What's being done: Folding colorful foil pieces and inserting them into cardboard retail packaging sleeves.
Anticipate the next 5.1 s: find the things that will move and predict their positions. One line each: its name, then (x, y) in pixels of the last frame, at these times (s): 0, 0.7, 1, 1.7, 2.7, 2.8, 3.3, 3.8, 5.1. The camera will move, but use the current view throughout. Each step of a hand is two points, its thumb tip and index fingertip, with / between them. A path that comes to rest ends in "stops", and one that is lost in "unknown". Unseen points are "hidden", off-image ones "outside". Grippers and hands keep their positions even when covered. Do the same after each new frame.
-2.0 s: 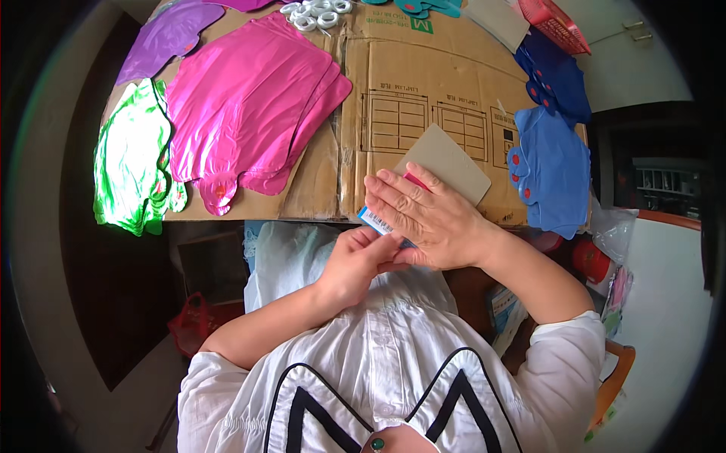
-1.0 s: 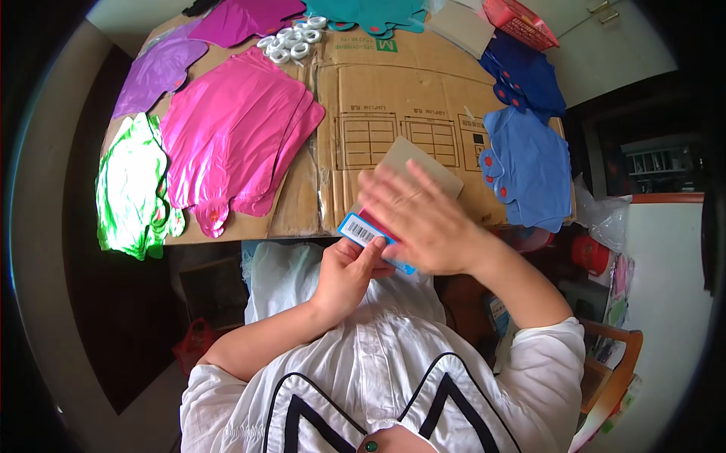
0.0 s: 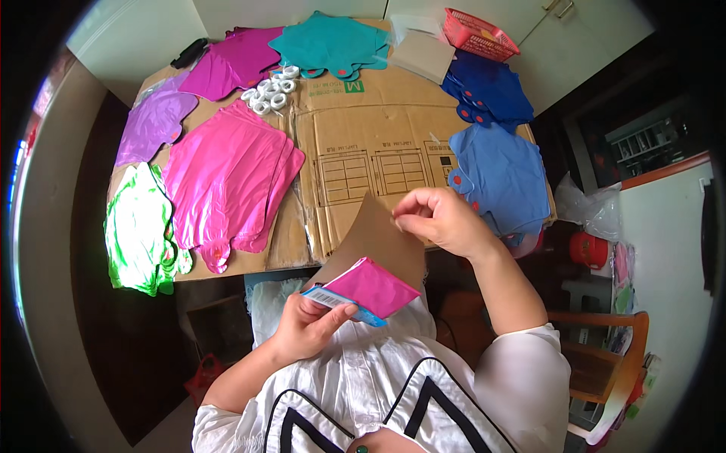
cardboard backing card with folded pink foil: (372, 263) (281, 228) (310, 200) (297, 183) (370, 253) (386, 252) (397, 283) (402, 268) (391, 255)
clear plastic packaging sleeve: hidden hidden hidden (440, 15) (376, 175) (376, 175) (393, 178) (393, 177) (384, 186)
left hand: (350, 306)/(356, 306) (257, 281)/(259, 272) (283, 246)/(287, 247) (273, 231)/(271, 219) (360, 295)/(370, 295) (369, 312)/(378, 316) (356, 210)/(358, 204) (362, 212)/(355, 209) (350, 226)/(353, 218)
right hand: (399, 224)/(394, 217) (427, 132)/(418, 126) (416, 32)/(422, 33) outside (376, 281)/(371, 288) (392, 281)/(389, 287) (431, 292)/(432, 296) (431, 277)/(423, 279) (409, 273)/(406, 278)

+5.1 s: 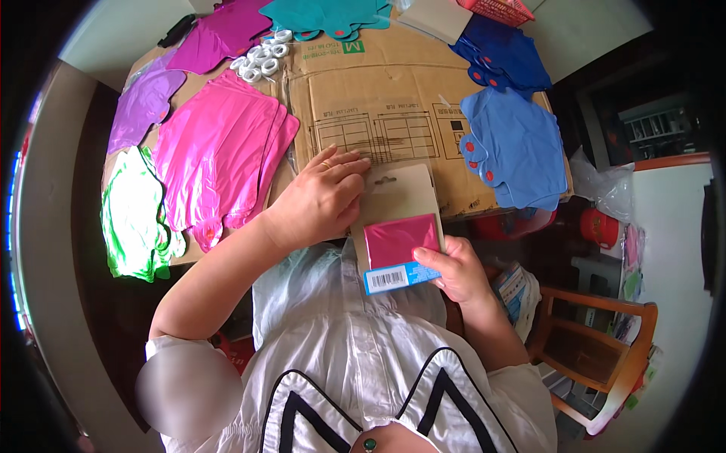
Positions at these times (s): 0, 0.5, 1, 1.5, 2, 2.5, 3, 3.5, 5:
cardboard backing card with folded pink foil: (397, 229) (385, 227) (367, 229) (369, 222) (370, 221) (364, 213) (360, 197) (357, 197) (353, 196)
clear plastic packaging sleeve: (389, 153) (379, 186) (365, 194) (366, 194) (369, 199) (365, 193) (360, 188) (355, 182) (353, 197)
left hand: (352, 197)/(355, 188) (347, 237)/(353, 219) (354, 233)/(365, 212) (364, 233)/(376, 217) (352, 255)/(362, 247) (344, 239)/(359, 232) (339, 244)/(363, 233) (331, 244)/(362, 233) (326, 241)/(346, 246)
right hand: (417, 248)/(413, 254) (402, 244)/(403, 240) (386, 253)/(389, 248) (388, 245)/(391, 240) (384, 244)/(385, 241) (380, 272)/(374, 253) (381, 249)/(372, 231) (385, 252)/(375, 231) (391, 233)/(392, 237)

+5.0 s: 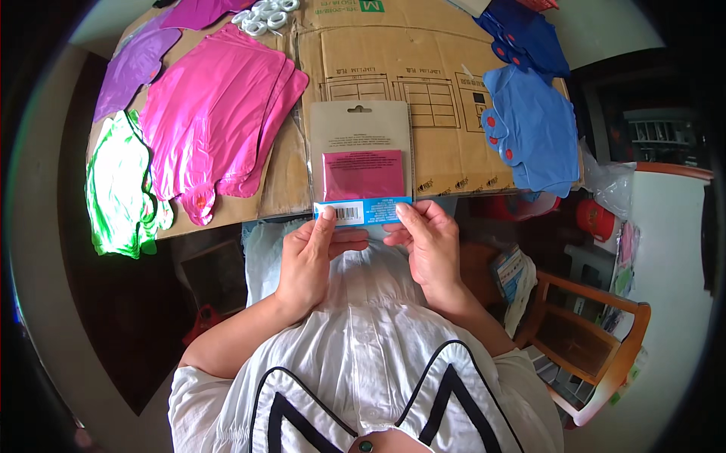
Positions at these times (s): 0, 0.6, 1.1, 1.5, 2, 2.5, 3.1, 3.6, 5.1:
cardboard backing card with folded pink foil: (362, 163) (363, 165) (366, 163) (371, 172) (375, 166) (374, 165) (375, 167) (369, 180) (364, 170)
clear plastic packaging sleeve: (362, 164) (363, 169) (366, 167) (370, 176) (374, 173) (375, 170) (375, 173) (368, 187) (364, 178)
left hand: (331, 212)/(352, 218) (355, 235)/(357, 249) (390, 171)/(382, 103) (355, 119)/(355, 87) (362, 96)/(364, 106) (351, 101)/(367, 97) (362, 98)/(362, 105) (344, 100)/(349, 120) (350, 102)/(346, 101)
right hand: (402, 205)/(401, 210) (406, 216)/(398, 218) (407, 221)/(394, 220) (407, 223)/(396, 225) (415, 216)/(410, 211) (411, 218)/(409, 205) (404, 218)/(400, 210) (406, 232)/(400, 225) (399, 222)/(397, 211)

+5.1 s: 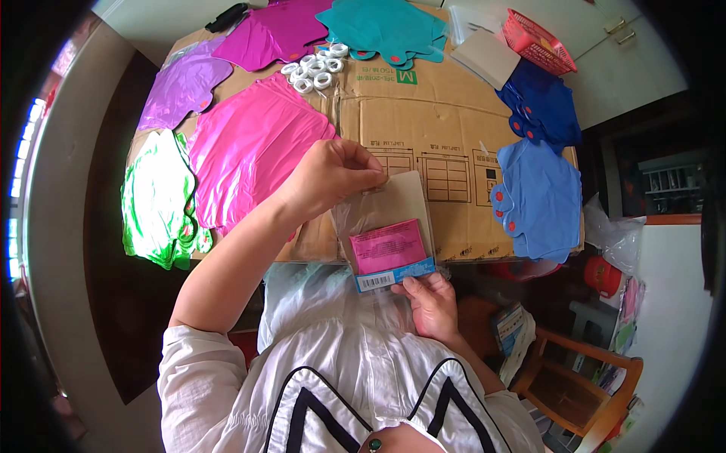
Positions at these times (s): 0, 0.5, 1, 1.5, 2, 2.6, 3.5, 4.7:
cardboard backing card with folded pink foil: (385, 232) (383, 241) (381, 239) (382, 234) (386, 236) (385, 248) (392, 253) (394, 242)
clear plastic packaging sleeve: (383, 239) (381, 247) (380, 246) (382, 240) (386, 243) (385, 254) (392, 257) (394, 248)
left hand: (380, 174)/(377, 171) (382, 183)/(378, 192) (372, 197)/(368, 196) (368, 173)/(369, 180) (371, 177)/(368, 185) (384, 195)/(376, 199) (389, 194)/(384, 204) (379, 196)/(380, 198)
right hand: (408, 279)/(408, 269) (405, 284)/(402, 275) (407, 287)/(406, 276) (407, 285)/(407, 276) (411, 285)/(415, 274) (410, 291)/(410, 284) (409, 292)/(408, 288) (415, 287)/(413, 280)

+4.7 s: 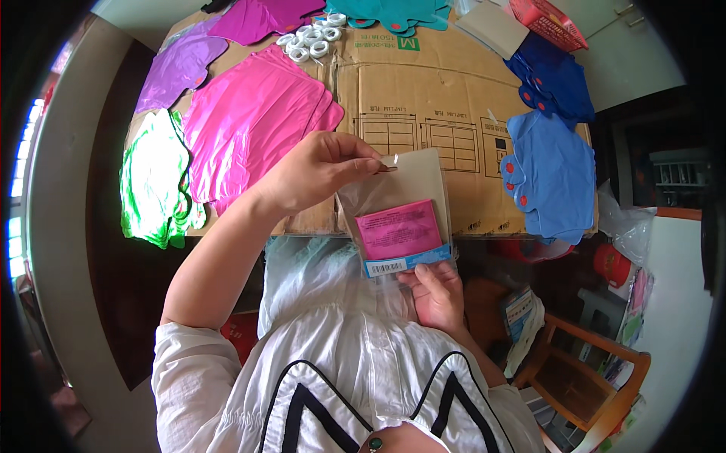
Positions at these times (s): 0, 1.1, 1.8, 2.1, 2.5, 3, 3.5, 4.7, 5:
cardboard backing card with folded pink foil: (396, 214) (391, 177) (385, 166) (385, 165) (383, 165) (385, 169) (388, 170) (393, 168) (395, 174)
clear plastic packaging sleeve: (396, 221) (390, 184) (385, 172) (385, 171) (384, 171) (387, 174) (388, 175) (393, 173) (395, 177)
thin white straw: hidden hidden hidden (468, 19) (462, 69) (438, 191) (431, 169) stops
left hand: (378, 164)/(380, 167) (423, 225)/(419, 160) (402, 223)/(400, 206) (397, 222)/(396, 214) (395, 217)/(397, 210) (401, 220)/(407, 211) (400, 221)/(407, 213) (389, 220)/(412, 212) (388, 226)/(413, 219)
right hand: (420, 264)/(418, 257) (411, 240)/(399, 240) (469, 38)/(471, 37) (469, 38)/(472, 36) (484, 148)/(488, 140) (457, 238)/(462, 232) (438, 237)/(443, 220) (448, 237)/(455, 233) (447, 234)/(450, 229)

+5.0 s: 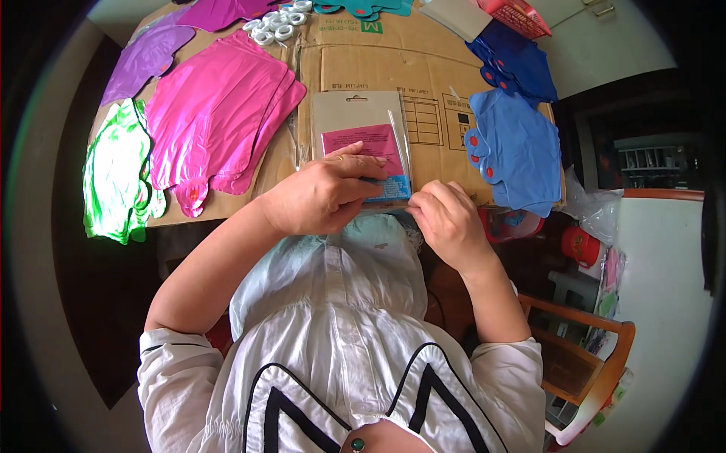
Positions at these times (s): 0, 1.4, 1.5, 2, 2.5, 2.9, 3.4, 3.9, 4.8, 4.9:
right hand: (415, 208)/(418, 201) (423, 234)/(424, 228) (422, 225)/(428, 216) (410, 246)/(411, 247) (419, 223)/(429, 211) (397, 251)/(399, 250) (398, 217)/(407, 210) (401, 216)/(409, 211) (456, 243)/(462, 230) (446, 245)/(450, 216)

